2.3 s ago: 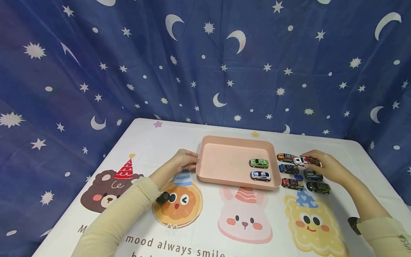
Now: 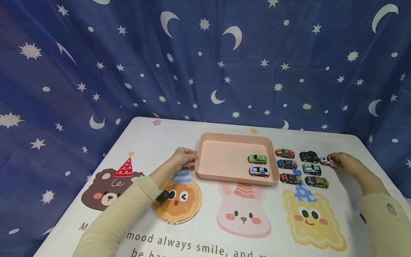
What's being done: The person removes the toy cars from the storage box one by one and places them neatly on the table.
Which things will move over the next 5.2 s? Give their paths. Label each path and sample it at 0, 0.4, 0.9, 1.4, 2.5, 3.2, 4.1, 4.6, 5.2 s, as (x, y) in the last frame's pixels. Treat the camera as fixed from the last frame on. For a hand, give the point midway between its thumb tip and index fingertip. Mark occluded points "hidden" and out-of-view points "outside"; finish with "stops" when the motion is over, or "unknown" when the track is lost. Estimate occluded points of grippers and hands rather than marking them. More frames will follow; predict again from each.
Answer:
right hand: (330, 162) (331, 162) (327, 158) (317, 156) (273, 152) (256, 158) stops

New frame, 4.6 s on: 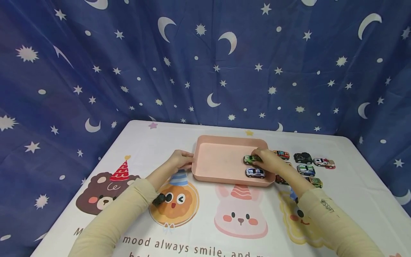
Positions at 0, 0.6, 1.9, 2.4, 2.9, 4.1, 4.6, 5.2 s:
bright green toy car: (253, 160) (255, 158) (270, 161) (285, 163) (306, 165) (331, 171) stops
right hand: (252, 160) (253, 159) (268, 161) (283, 162) (303, 165) (327, 171) stops

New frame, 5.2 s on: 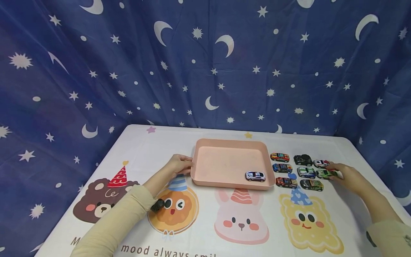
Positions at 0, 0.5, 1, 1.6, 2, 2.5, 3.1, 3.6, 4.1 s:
right hand: (326, 174) (322, 171) (310, 165) (291, 160) (276, 161) (261, 165) (252, 174) stops

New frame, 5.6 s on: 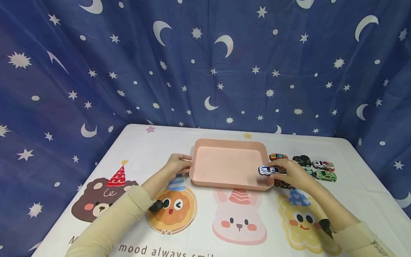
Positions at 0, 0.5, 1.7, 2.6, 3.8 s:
white and blue toy car: (271, 171) (283, 172) (330, 186) (336, 188) (334, 187)
right hand: (269, 170) (281, 173) (327, 185) (333, 189) (332, 182)

